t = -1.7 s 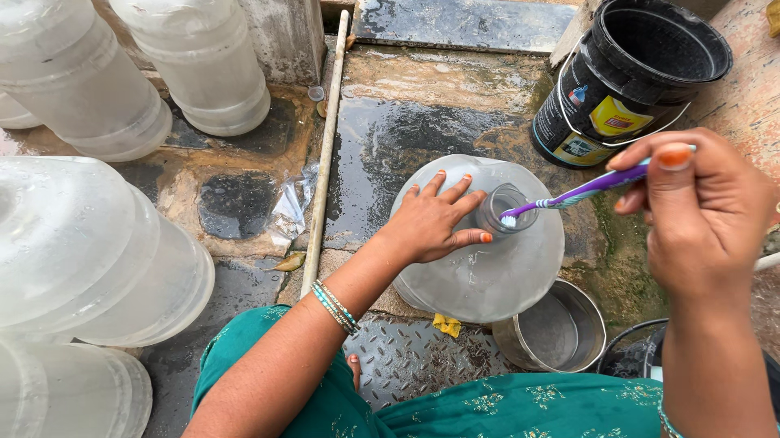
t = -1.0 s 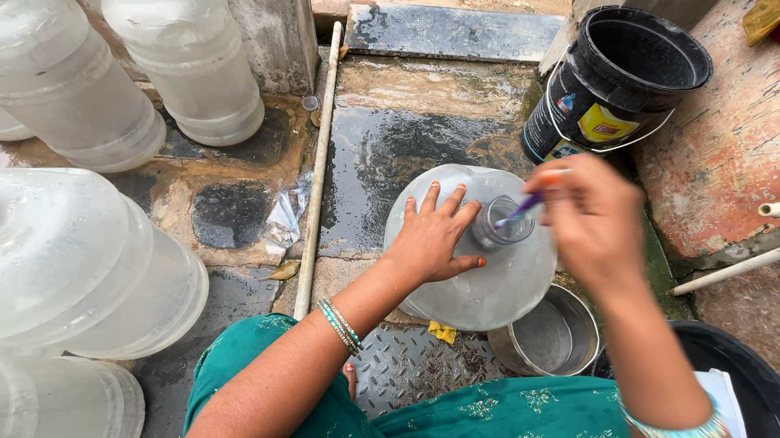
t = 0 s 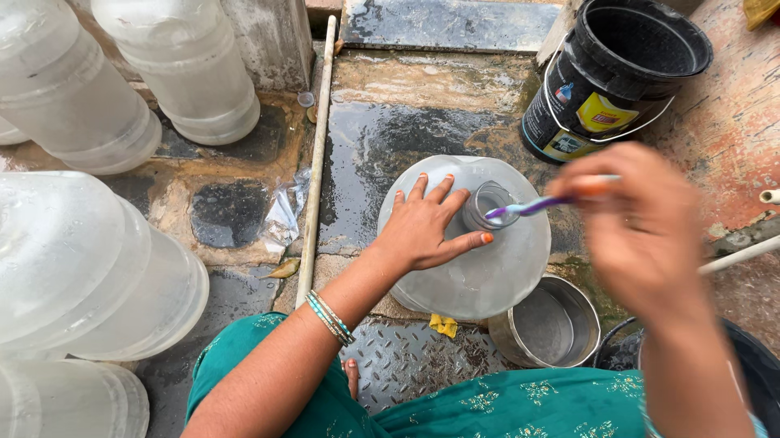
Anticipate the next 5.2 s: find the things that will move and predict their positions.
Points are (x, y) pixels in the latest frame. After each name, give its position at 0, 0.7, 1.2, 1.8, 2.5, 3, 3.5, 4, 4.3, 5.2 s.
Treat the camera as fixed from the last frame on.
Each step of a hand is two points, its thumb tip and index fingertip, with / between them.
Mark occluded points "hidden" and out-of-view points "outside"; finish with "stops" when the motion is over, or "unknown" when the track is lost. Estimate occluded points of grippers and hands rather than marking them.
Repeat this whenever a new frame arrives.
purple toothbrush: (548, 202) (499, 201) (495, 202) (507, 206) (478, 215) (473, 223) (487, 217) (471, 220) (473, 217) (505, 206)
large translucent water jug: (464, 238) (457, 236) (468, 243) (447, 235) (435, 244) (433, 244) (433, 245) (430, 237) stops
left hand: (488, 245)/(465, 192) (494, 236)/(460, 186) (510, 240)/(493, 177) (486, 245)/(495, 187) (474, 267)/(486, 202) (470, 272)/(481, 217) (465, 271)/(479, 207) (408, 291)/(446, 182) (427, 288)/(450, 182) (442, 260)/(448, 191)
right hand: (582, 178)/(562, 190) (508, 177)/(501, 189) (504, 182)/(499, 188) (524, 193)/(513, 186) (489, 196)/(476, 198) (480, 197)/(474, 207) (501, 197)/(492, 204) (478, 205)/(474, 209) (481, 206)/(477, 209) (538, 177)/(523, 187)

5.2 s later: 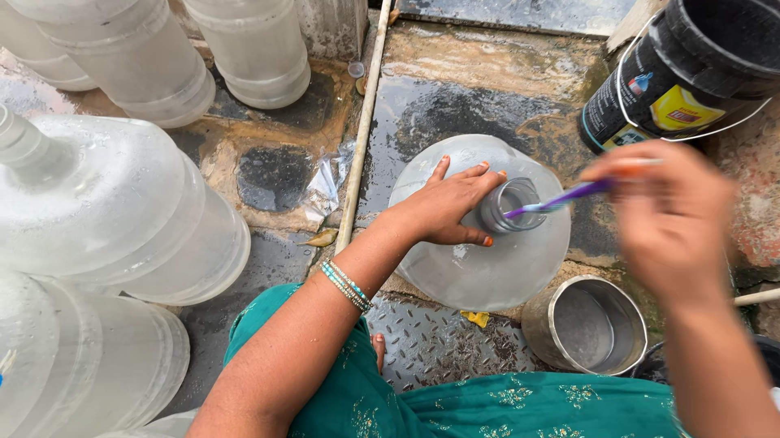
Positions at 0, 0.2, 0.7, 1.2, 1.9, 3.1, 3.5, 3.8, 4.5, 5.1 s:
purple toothbrush: (578, 192) (587, 203) (584, 201) (531, 208) (542, 209) (516, 207) (539, 209) (510, 217) (518, 213) (542, 222)
left hand: (487, 247)/(502, 175) (486, 248)/(501, 175) (487, 250)/(500, 178) (485, 253)/(501, 181) (486, 254)/(501, 181) (489, 245)/(517, 173) (463, 241)/(511, 199) (461, 243)/(507, 205) (460, 245)/(514, 208) (458, 249)/(515, 216)
right hand: (624, 163)/(601, 174) (633, 175)/(611, 189) (636, 168)/(618, 185) (540, 179)/(542, 197) (569, 182)/(569, 198) (528, 191)/(522, 195) (570, 185)/(555, 192) (532, 201)/(525, 209) (536, 191)/(526, 198) (575, 207)/(568, 209)

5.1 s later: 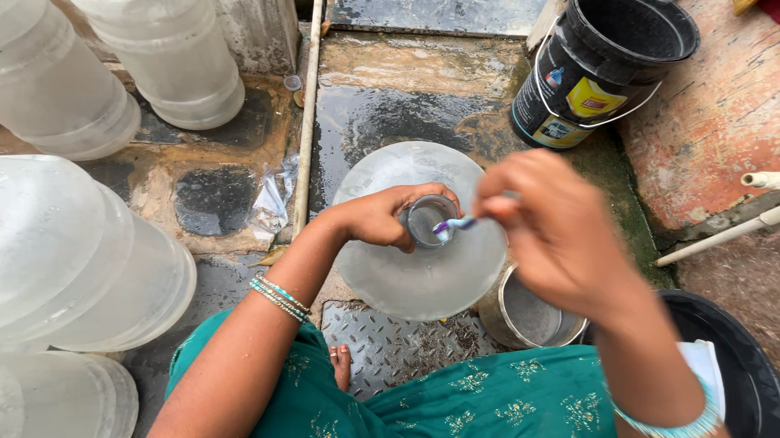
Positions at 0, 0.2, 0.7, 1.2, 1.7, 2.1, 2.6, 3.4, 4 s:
purple toothbrush: (469, 221) (461, 230) (473, 235) (475, 177) (473, 221) (461, 207) (506, 205) (469, 206) (482, 209)
left hand: (406, 253)/(456, 215) (409, 255)/(457, 218) (415, 253)/(464, 213) (454, 218)/(451, 157) (441, 260)/(478, 196) (440, 252)/(464, 201) (437, 241)/(472, 196) (437, 236)/(463, 198) (432, 239)/(469, 200)
right hand: (496, 204)/(491, 206) (483, 228)/(475, 224) (487, 239)/(495, 240) (504, 159)/(483, 162) (482, 203)/(487, 206) (468, 182)/(462, 193) (555, 179)/(536, 191) (472, 178)/(466, 192) (495, 187)/(489, 199)

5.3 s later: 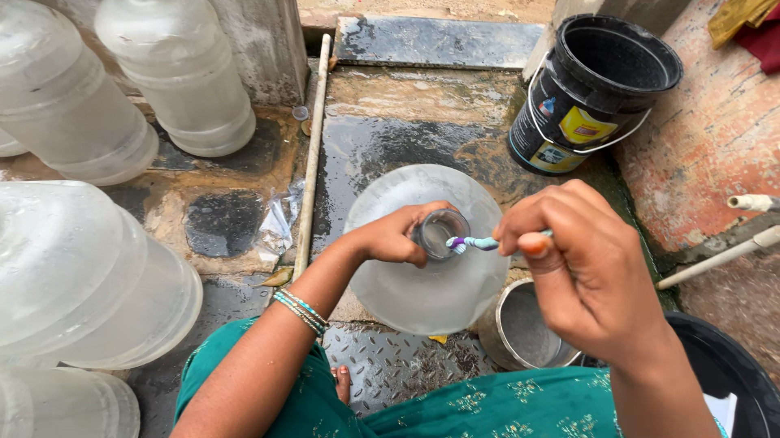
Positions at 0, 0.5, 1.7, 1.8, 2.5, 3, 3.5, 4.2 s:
purple toothbrush: (490, 243) (468, 239) (470, 209) (472, 203) (469, 227) (466, 228) (483, 203) (470, 225)
left hand: (419, 262)/(459, 230) (417, 267)/(458, 232) (440, 258)/(467, 219) (440, 256)/(465, 212) (443, 275)/(470, 234) (444, 276)/(459, 203) (452, 276)/(454, 198) (457, 272)/(456, 207)
right hand: (525, 238)/(518, 246) (492, 250)/(493, 244) (492, 179)/(474, 195) (500, 182)/(480, 192) (472, 199)/(471, 217) (466, 204)/(468, 215) (501, 170)/(486, 187) (473, 204)/(472, 207)

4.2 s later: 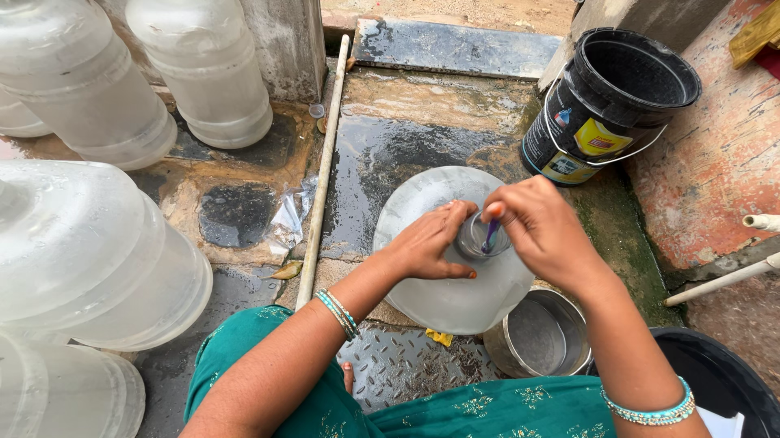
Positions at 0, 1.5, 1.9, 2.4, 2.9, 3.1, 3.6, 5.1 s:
purple toothbrush: (491, 229) (491, 233) (480, 232) (490, 225) (483, 243) (478, 242) (482, 237) (474, 243)
large translucent water jug: (453, 249) (433, 255) (433, 256) (435, 258) (437, 262) (440, 260) (441, 256) (445, 255)
left hand: (472, 275)/(474, 210) (459, 276)/(469, 224) (459, 284)/(484, 222) (481, 279)/(489, 218) (461, 297)/(488, 248) (463, 293)/(490, 242) (471, 288)/(484, 234) (468, 279)/(480, 228)
right hand: (495, 208)/(494, 211) (510, 212)/(494, 223) (493, 225)/(490, 221) (503, 216)/(493, 216) (490, 231)/(486, 234) (486, 224)/(483, 227) (492, 222)/(488, 216) (483, 232)/(478, 226)

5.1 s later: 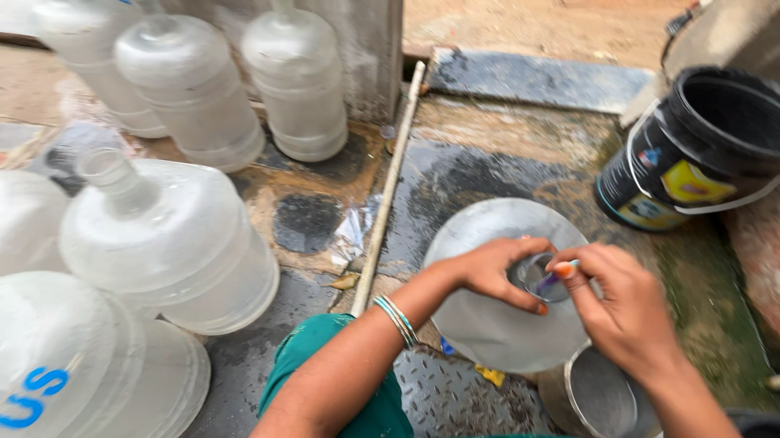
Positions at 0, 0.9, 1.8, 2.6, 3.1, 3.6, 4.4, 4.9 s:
purple toothbrush: (552, 277) hidden hidden hidden hidden hidden (544, 265) (582, 257)
large translucent water jug: (508, 285) (515, 270) (515, 270) (515, 270) (515, 270) (515, 270) (515, 270) (523, 276)
left hand: (538, 314)/(554, 263) (473, 320)/(468, 276) outside outside outside unknown
right hand: (563, 268)/(558, 261) (543, 265)/(546, 260) (538, 256)/(540, 253) (544, 253)/(545, 247) (550, 248)/(549, 242) (547, 253)/(547, 244) (554, 256)/(549, 252) (616, 246)/(603, 244)

